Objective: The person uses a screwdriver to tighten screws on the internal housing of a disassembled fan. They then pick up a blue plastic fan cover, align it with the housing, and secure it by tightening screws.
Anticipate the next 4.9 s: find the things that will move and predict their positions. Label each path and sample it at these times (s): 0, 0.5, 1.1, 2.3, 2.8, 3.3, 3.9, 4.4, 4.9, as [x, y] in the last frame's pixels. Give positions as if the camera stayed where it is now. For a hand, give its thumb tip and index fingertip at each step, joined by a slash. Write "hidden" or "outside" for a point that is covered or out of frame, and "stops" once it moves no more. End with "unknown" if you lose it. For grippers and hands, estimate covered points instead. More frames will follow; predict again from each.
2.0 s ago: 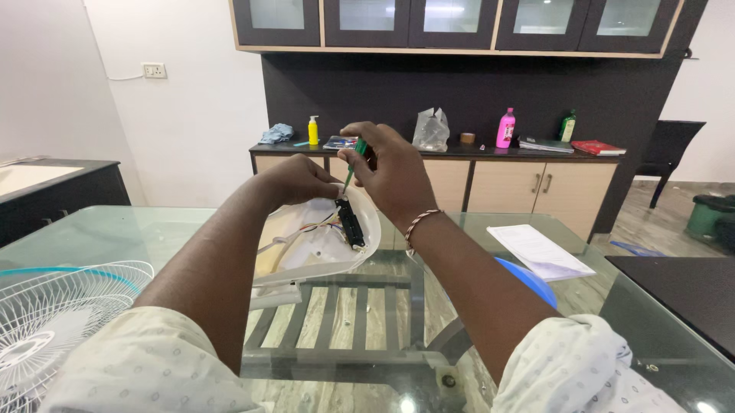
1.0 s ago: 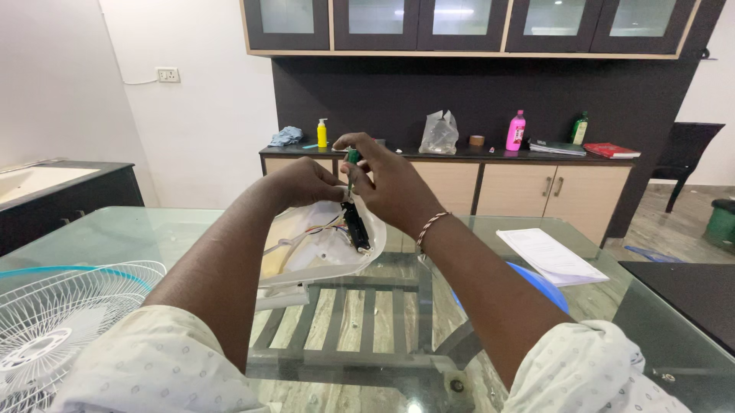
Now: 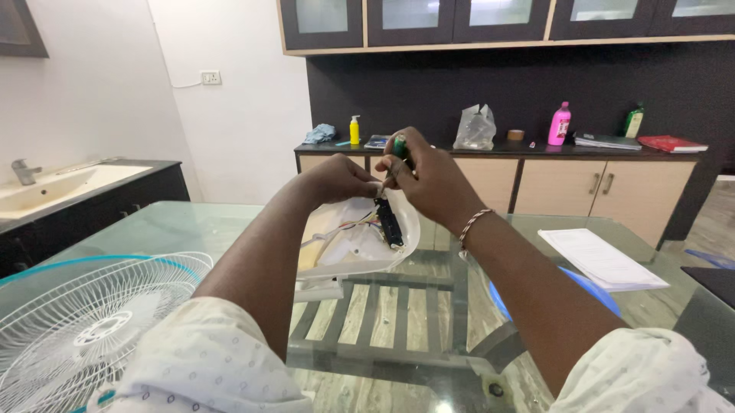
green-handled screwdriver: [392, 164] [392, 160] [377, 152] [411, 188] [405, 185] [406, 186] [400, 199] [394, 199] [388, 199]
white fan housing with motor: [353, 236] [359, 231] [357, 235] [349, 260] [348, 255] [347, 257] stops
left hand: [378, 194]/[376, 188] [381, 190]/[376, 187] [376, 195]/[368, 191] [368, 214]/[367, 204] [366, 212]/[364, 203] [362, 214]/[362, 205] stops
right hand: [385, 158]/[389, 154] [382, 159]/[401, 151] [370, 153]/[383, 146] [411, 183]/[403, 153] [395, 181]/[401, 170] [392, 176]/[413, 174] [400, 191]/[401, 186] [392, 192]/[390, 186] [384, 195]/[390, 184]

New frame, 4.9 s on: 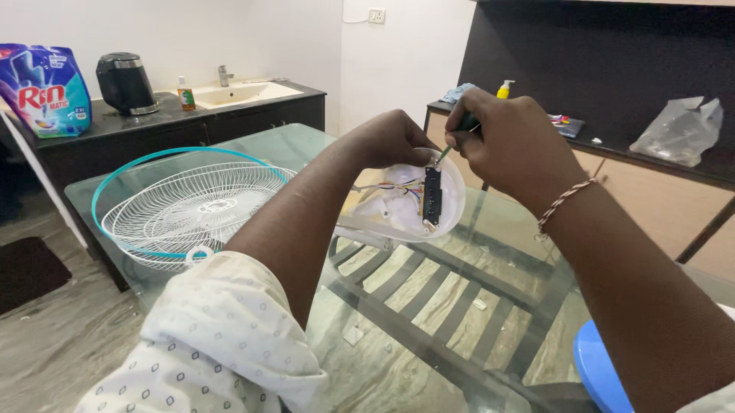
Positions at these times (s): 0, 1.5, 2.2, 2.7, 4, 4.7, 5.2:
green-handled screwdriver: [451, 143] [453, 153] [445, 164] [439, 174] [457, 227] [454, 230] [457, 244]
white fan housing with motor: [399, 204] [389, 205] [391, 208] [390, 208] [386, 219] [372, 213] [372, 234]
left hand: [427, 162]/[434, 153] [418, 169]/[424, 158] [422, 173]/[428, 164] [418, 171]/[424, 162] [417, 188]/[422, 175] [380, 242]/[380, 231] [396, 280]/[377, 259]
right hand: [448, 137]/[460, 128] [460, 157]/[452, 146] [445, 149]/[477, 171] [437, 179]/[448, 179] [452, 220]/[440, 222] [443, 227]/[432, 230] [445, 239]/[435, 243]

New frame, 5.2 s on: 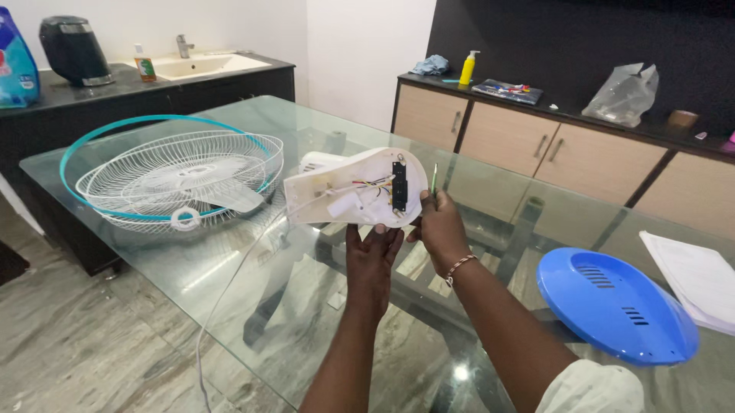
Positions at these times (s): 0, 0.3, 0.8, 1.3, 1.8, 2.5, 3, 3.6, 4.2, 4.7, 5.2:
green-handled screwdriver: [433, 194] [437, 202] [414, 193] [407, 191] [406, 192] [413, 198] [403, 190] hidden hidden hidden [389, 181]
white fan housing with motor: [357, 189] [356, 189] [352, 183] [343, 190] [342, 188] [346, 179] [341, 180] [316, 183] [312, 184] [306, 181] [304, 179]
left hand: [381, 227]/[362, 213] [385, 219]/[373, 206] [380, 215]/[372, 203] [377, 215]/[359, 207] [378, 212]/[360, 196] [377, 211]/[369, 195] [378, 207]/[357, 197] [345, 213]/[325, 216] [347, 213]/[340, 218] [346, 211]/[333, 219] [343, 207]/[341, 213]
right hand: [422, 190]/[413, 195] [426, 193]/[425, 200] [394, 203]/[409, 206] [396, 202]/[403, 209] [393, 201]/[401, 206] [401, 197]/[408, 195] [396, 202]/[404, 202] [389, 181]/[380, 199] [382, 186]/[373, 205] [375, 184]/[368, 207] [380, 177]/[379, 200]

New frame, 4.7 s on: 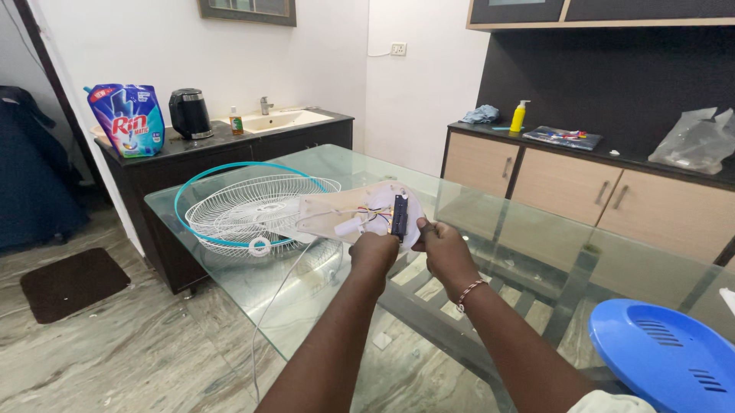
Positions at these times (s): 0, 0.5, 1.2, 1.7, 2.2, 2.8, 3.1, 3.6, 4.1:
green-handled screwdriver: hidden [434, 216] [426, 188] [426, 190] hidden hidden hidden hidden hidden
white fan housing with motor: [363, 213] [362, 212] [363, 207] [366, 208] [366, 206] [371, 202] [375, 202] [376, 213] [372, 213]
left hand: [395, 241]/[384, 248] [393, 238]/[391, 243] [396, 234]/[393, 238] [398, 235]/[395, 238] [403, 233]/[398, 241] [414, 224]/[409, 238] [416, 228]/[405, 238] [412, 237]/[403, 248] [414, 237]/[404, 246]
right hand: [421, 218]/[415, 238] [426, 212]/[425, 233] [421, 193]/[418, 191] [416, 194]/[415, 187] [425, 191]/[432, 195] [427, 187]/[431, 191] [428, 187]/[432, 190] [457, 207]/[458, 207] [423, 193]/[425, 195]

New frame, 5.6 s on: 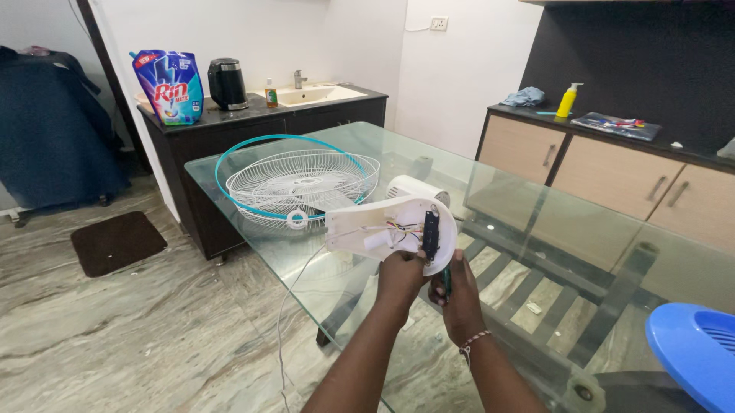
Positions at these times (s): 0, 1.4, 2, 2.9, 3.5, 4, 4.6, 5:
green-handled screwdriver: [447, 275] [465, 320] [470, 326] [529, 346] [533, 352] [510, 348] stops
white fan housing with motor: [393, 227] [415, 268] [426, 272] [434, 269] [455, 268] [477, 265] [483, 268] [475, 264]
blue plastic fan cover: [706, 358] [706, 358] [706, 358] [706, 358] [706, 358] outside outside [659, 306]
left hand: [423, 249]/[427, 260] [381, 311]/[345, 299] [373, 307]/[374, 307] [388, 303]/[379, 305] [414, 302]/[401, 301] [449, 305]/[431, 297] [462, 312]/[441, 298] [453, 306]/[437, 294]
right hand: [460, 251]/[439, 260] [483, 278]/[470, 271] [489, 293]/[477, 290] [522, 351]/[530, 338] [534, 337]/[547, 334] [622, 347]/[636, 332] [638, 360]/[701, 334] [600, 320]/[665, 294]

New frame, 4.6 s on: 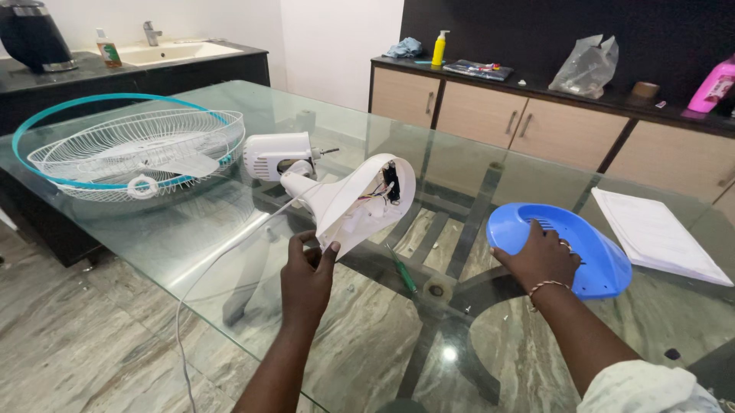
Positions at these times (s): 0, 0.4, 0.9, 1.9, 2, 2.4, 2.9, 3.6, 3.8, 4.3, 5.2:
white fan housing with motor: [350, 197] [342, 194] [329, 189] [336, 190] [336, 190] [326, 191] [327, 195] [332, 192] [333, 192] [334, 189] [265, 165]
blue plastic fan cover: [559, 249] [498, 202] [434, 185] [459, 169] [456, 162] [437, 178] [457, 199] [444, 219] [443, 221] [460, 171] [339, 200]
left hand: [335, 245]/[315, 236] [325, 240]/[311, 233] [323, 244]/[306, 228] [315, 239]/[311, 243] [315, 239]/[311, 243] [304, 236]/[302, 244] [299, 238]/[297, 248] [304, 243]/[296, 238] [306, 243]/[302, 233] [305, 241]/[302, 231] [310, 246]/[293, 236]
right hand: [491, 253]/[532, 221] [457, 224]/[502, 191] [413, 255]/[444, 206] [432, 204]/[472, 177] [425, 225]/[469, 184] [423, 244]/[440, 198] [433, 246]/[440, 195] [423, 259]/[425, 215] [420, 260]/[422, 212] [434, 227]/[460, 186] [381, 271]/[365, 247]

